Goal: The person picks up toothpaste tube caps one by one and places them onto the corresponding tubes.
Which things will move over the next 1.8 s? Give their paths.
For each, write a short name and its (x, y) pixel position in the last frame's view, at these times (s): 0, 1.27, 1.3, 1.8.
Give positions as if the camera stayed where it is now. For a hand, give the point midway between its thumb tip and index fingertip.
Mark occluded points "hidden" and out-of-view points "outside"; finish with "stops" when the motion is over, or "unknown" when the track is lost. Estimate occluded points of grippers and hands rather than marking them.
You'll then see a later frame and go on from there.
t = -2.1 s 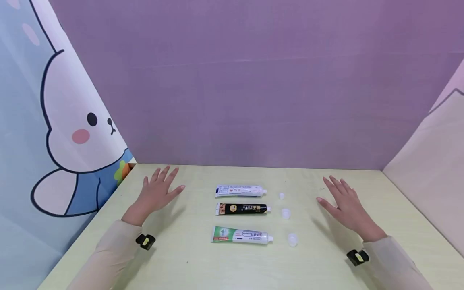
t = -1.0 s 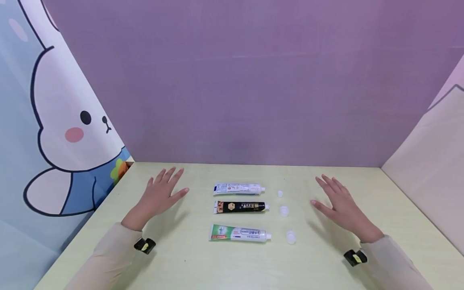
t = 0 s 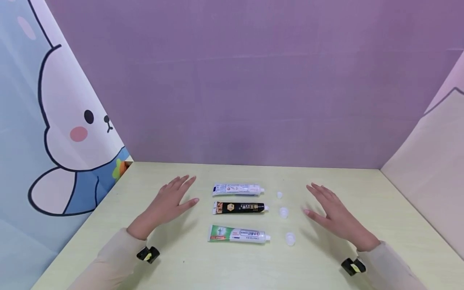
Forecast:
left hand: (194, 189) (214, 205) (215, 205) (223, 214)
right hand: (305, 200) (294, 212) (293, 213) (287, 224)

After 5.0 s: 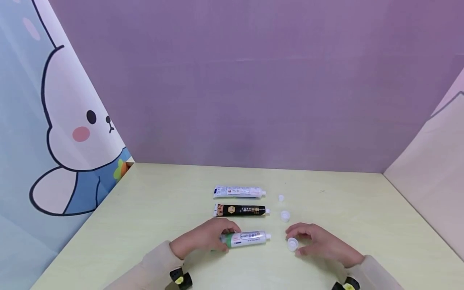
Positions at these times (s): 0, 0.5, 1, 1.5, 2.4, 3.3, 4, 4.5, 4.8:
green and white toothpaste tube: (240, 239) (239, 239) (238, 237) (238, 238) (241, 226) (244, 217) (242, 214) stops
large white toothpaste cap: (292, 244) (292, 244) (293, 242) (293, 239) (292, 232) (290, 223) (286, 217) (283, 215) (280, 214)
left hand: (234, 244) (231, 246) (230, 242) (229, 241) (234, 229) (240, 219) (236, 217) stops
right hand: (291, 247) (290, 246) (290, 244) (290, 241) (291, 236) (287, 225) (283, 219) (278, 217) (276, 217)

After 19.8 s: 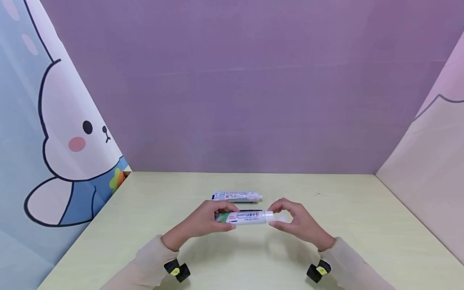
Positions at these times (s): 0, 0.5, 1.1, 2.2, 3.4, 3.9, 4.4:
green and white toothpaste tube: (239, 217) (240, 218) (239, 221) (239, 225) (237, 239) (238, 245) (239, 250)
large white toothpaste cap: (269, 217) (271, 218) (270, 220) (270, 224) (268, 238) (268, 245) (270, 250)
left hand: (236, 222) (237, 222) (236, 225) (235, 230) (230, 245) (230, 251) (231, 255)
right hand: (268, 219) (270, 220) (269, 223) (273, 220) (279, 215) stops

